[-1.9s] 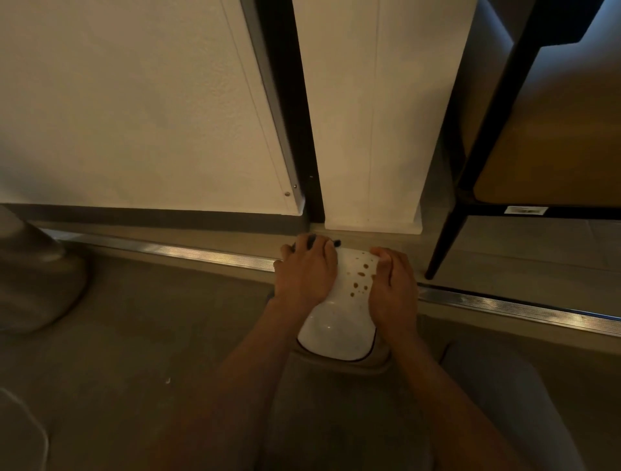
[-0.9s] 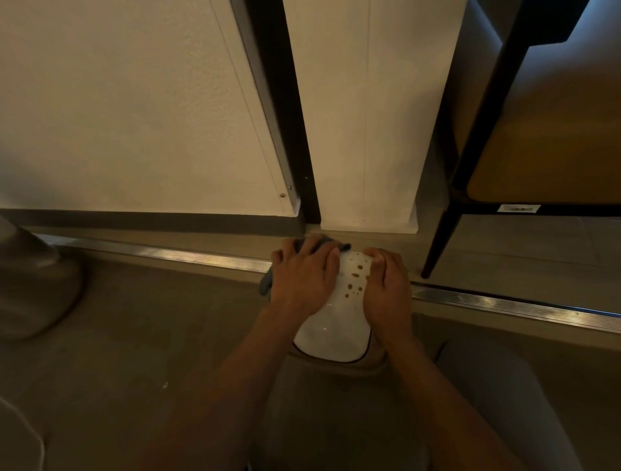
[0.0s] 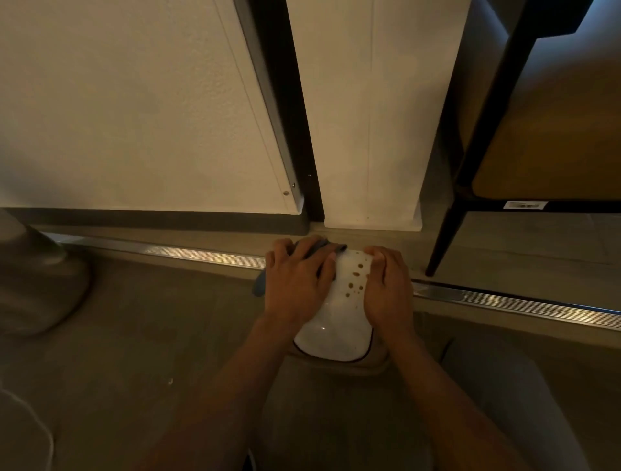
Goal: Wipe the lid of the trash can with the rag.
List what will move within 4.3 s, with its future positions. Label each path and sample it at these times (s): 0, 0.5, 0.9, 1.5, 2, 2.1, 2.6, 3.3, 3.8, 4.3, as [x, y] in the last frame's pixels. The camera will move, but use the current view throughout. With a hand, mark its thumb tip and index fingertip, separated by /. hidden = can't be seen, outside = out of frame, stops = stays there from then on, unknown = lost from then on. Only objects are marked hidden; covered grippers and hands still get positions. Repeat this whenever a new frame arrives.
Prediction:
dark blue-gray rag: [296, 264] [300, 263] [294, 265] [304, 273] [302, 272] [299, 264] [305, 264] [311, 263] [309, 268] [309, 269]
left hand: [330, 257]/[331, 243] [323, 250]/[324, 243] [316, 246]/[314, 247] [330, 262]/[331, 250] [319, 258]/[324, 245] [316, 244]/[314, 245] [329, 244]/[325, 246] [329, 250]/[325, 247] [331, 249]/[330, 245] [339, 251]/[340, 244]

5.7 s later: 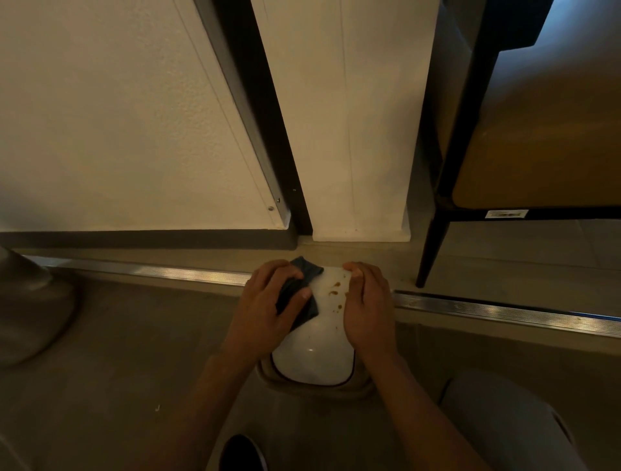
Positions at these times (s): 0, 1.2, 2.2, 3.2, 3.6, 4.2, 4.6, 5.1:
dark blue-gray rag: [294, 293] [282, 287] [278, 294] [278, 293] [278, 292] [283, 300] [278, 300] [271, 303]
left hand: [305, 291]/[300, 275] [293, 267]/[292, 263] [302, 277]/[299, 265] [301, 283]/[300, 268] [289, 278]/[289, 265] [305, 279]/[301, 269] [285, 282]/[287, 265] [270, 280]/[271, 270]

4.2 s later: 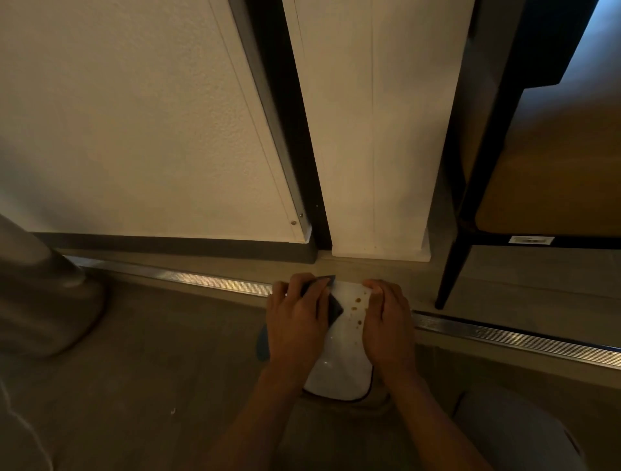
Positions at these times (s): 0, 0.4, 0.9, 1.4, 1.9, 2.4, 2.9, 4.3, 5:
dark blue-gray rag: [303, 313] [298, 313] [291, 315] [291, 339] [307, 323] [306, 339] [306, 363] [307, 375] [303, 345]
left hand: [325, 294]/[322, 283] [306, 295]/[308, 279] [291, 293]/[292, 283] [290, 321]/[284, 304] [324, 321]/[321, 297] [325, 339]/[324, 316] [316, 358]/[315, 341] [314, 383]/[323, 355] [313, 333]/[316, 319]

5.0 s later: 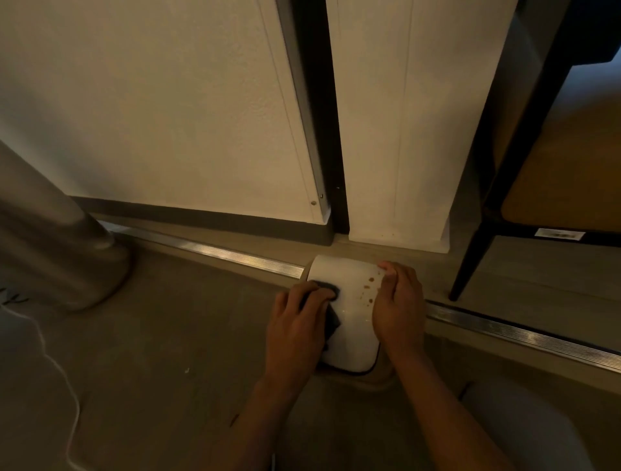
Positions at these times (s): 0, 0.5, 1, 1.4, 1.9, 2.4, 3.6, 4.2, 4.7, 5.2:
dark blue-gray rag: [314, 317] [317, 325] [309, 305] [318, 291] [308, 301] [310, 301] [316, 288] [321, 292] [314, 291] [313, 289]
left hand: [325, 306]/[329, 293] [337, 320]/[337, 299] [314, 275]/[314, 261] [340, 263]/[343, 256] [321, 243]/[326, 257] [322, 241]/[328, 254] [335, 247]/[339, 252] [346, 243]/[341, 257] [336, 242]/[335, 254] [339, 244]/[339, 254]

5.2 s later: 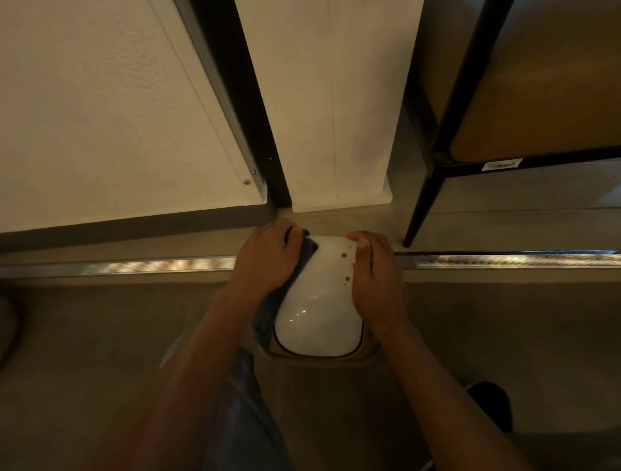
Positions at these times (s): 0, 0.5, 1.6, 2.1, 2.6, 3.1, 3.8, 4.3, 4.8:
dark blue-gray rag: [281, 284] [284, 285] [288, 279] [295, 273] [290, 266] [285, 267] [294, 266] [288, 265] [293, 256]
left hand: [297, 226]/[298, 236] [306, 222]/[303, 235] [297, 244]/[300, 233] [301, 268]/[303, 244] [320, 259]/[318, 241] [315, 239]/[313, 240] [318, 265]/[318, 242] [314, 245]/[312, 238] [305, 228]/[304, 236]

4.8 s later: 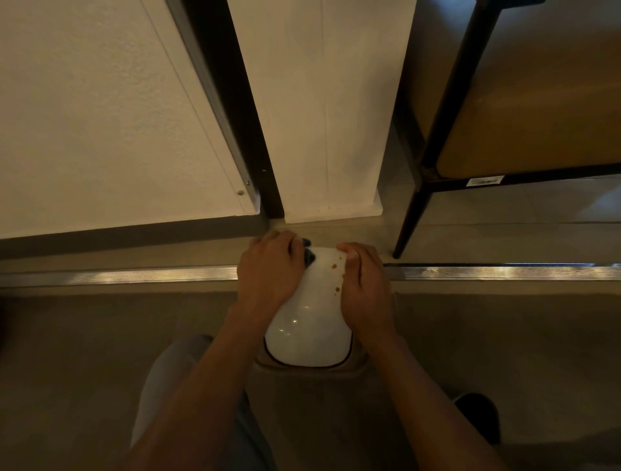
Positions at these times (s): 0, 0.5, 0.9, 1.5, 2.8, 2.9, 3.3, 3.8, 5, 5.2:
dark blue-gray rag: [285, 266] [278, 267] [283, 279] [289, 275] [288, 270] [279, 271] [294, 274] [296, 280] [283, 293] [275, 282]
left hand: [297, 239]/[296, 246] [283, 237]/[294, 240] [297, 281]/[297, 257] [306, 278]/[304, 253] [315, 267]/[315, 250] [323, 252]/[320, 247] [308, 271]/[317, 250] [311, 284]/[322, 259] [298, 241]/[294, 247] [328, 260]/[322, 251]
right hand: [353, 254]/[340, 247] [353, 252]/[341, 246] [353, 251]/[340, 245] [353, 251]/[341, 246] [356, 251]/[340, 245] [358, 252]/[340, 246] [366, 250]/[343, 243] [366, 252]/[343, 244] [357, 254]/[341, 247] [354, 254]/[340, 247]

